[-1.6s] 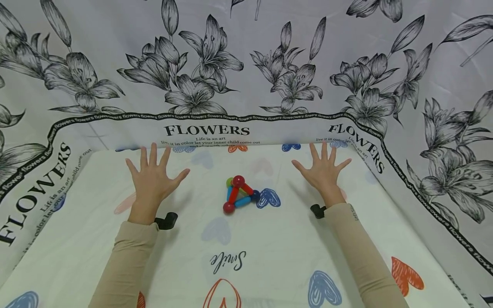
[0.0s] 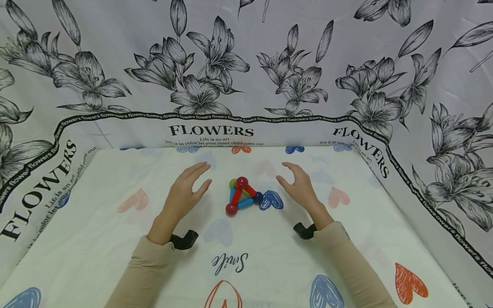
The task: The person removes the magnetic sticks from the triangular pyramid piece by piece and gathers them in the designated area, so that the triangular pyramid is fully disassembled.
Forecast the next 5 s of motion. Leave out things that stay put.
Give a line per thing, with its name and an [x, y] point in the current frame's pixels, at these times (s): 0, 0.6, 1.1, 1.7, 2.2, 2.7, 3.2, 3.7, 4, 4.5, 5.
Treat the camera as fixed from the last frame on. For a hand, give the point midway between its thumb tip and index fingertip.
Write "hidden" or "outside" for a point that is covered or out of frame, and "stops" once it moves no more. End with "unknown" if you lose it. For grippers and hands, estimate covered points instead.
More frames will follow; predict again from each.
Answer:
red magnetic ball: [242, 182] [242, 182] [242, 182] [241, 182] [241, 183] [241, 183] [238, 182] [233, 182] [231, 182] [224, 182] [216, 184]
red magnetic stick: [250, 190] [250, 190] [250, 190] [249, 187] [249, 187] [249, 186] [251, 185] [254, 186] [257, 187] [261, 188] [267, 190]
red magnetic stick: [236, 196] [236, 196] [236, 196] [236, 199] [236, 199] [236, 200] [235, 198] [233, 197] [231, 196] [228, 196] [225, 198]
left hand: [204, 175] [223, 178] [234, 184] [240, 183] [240, 184] [241, 184] [236, 183] [232, 182] [228, 182] [221, 183] [213, 185]
right hand: [275, 171] [254, 181] [246, 185] [239, 187] [239, 187] [239, 187] [241, 185] [245, 186] [249, 185] [255, 185] [262, 189]

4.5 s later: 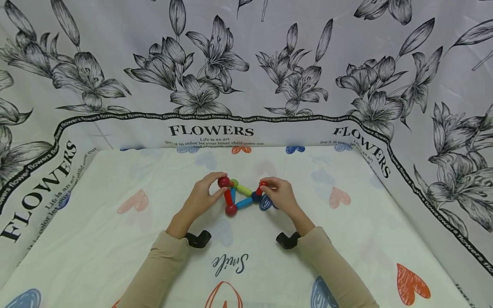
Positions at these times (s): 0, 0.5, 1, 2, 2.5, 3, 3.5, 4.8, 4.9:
red magnetic ball: [223, 182] [216, 184] [209, 190] [207, 199] stops
red magnetic stick: [261, 188] [267, 190] [269, 192] [271, 197] [270, 197] [273, 200] stops
red magnetic stick: [230, 183] [226, 184] [222, 188] [220, 193] [220, 193] [220, 193] [220, 193] [217, 195] [216, 195]
red magnetic stick: [228, 197] [224, 198] [221, 200] [221, 206] stops
left hand: [221, 183] [213, 186] [206, 191] [204, 201] stops
right hand: [255, 185] [262, 189] [266, 192] [269, 199] [269, 200] [253, 190] [230, 186] [210, 195] [210, 196]

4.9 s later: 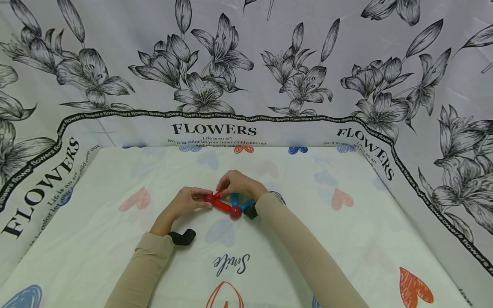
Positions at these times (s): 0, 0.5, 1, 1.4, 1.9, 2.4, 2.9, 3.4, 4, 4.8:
red magnetic ball: [209, 198] [210, 198] [211, 198] [211, 199] [210, 198] [210, 198] [210, 198] [211, 199] [207, 197] [207, 184]
left hand: [206, 200] [206, 200] [206, 199] [206, 199] [206, 199] [206, 199] [205, 200] [206, 200] [203, 198] [203, 184]
right hand: [212, 195] [213, 196] [213, 191] [213, 188] [214, 185] [211, 191] [208, 198] [209, 202] [209, 206] [209, 207]

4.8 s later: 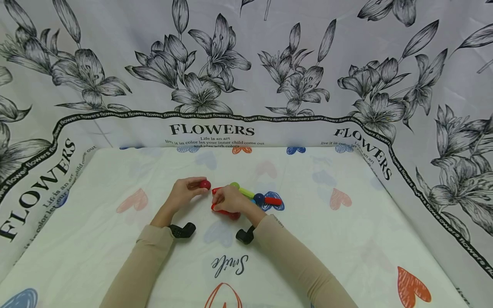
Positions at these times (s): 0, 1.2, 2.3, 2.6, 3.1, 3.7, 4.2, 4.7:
red magnetic ball: [205, 185] [214, 172] stops
left hand: [201, 185] [209, 172] [206, 172] [203, 174] [204, 182] [214, 188] stops
right hand: [207, 208] [207, 208] [208, 206] [211, 202] [220, 194] [230, 182] [227, 185] [227, 186]

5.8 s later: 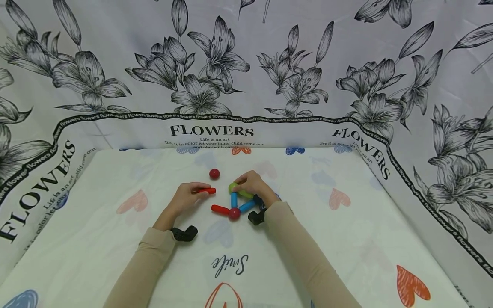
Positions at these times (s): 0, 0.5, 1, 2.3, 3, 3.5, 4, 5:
red magnetic stick: [207, 190] [198, 188] [188, 187] [180, 186] stops
left hand: [203, 191] [194, 189] [184, 187] [174, 187] [179, 185] [190, 191] [203, 198] [218, 211]
right hand: [227, 187] [227, 187] [227, 187] [226, 187] [230, 185] [230, 192] [229, 204] [226, 212]

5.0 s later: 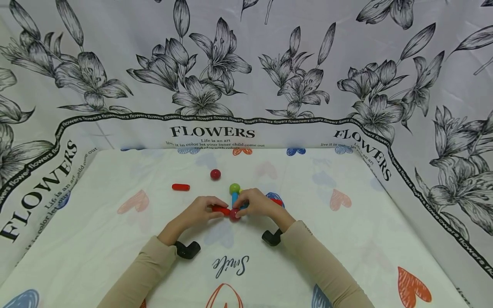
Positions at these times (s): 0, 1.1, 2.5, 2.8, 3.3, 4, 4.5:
red magnetic stick: [221, 210] [221, 212] [193, 203] [188, 202] [181, 198] stops
left hand: [220, 213] [219, 216] [191, 206] [185, 204] [177, 201] [175, 198] [174, 197]

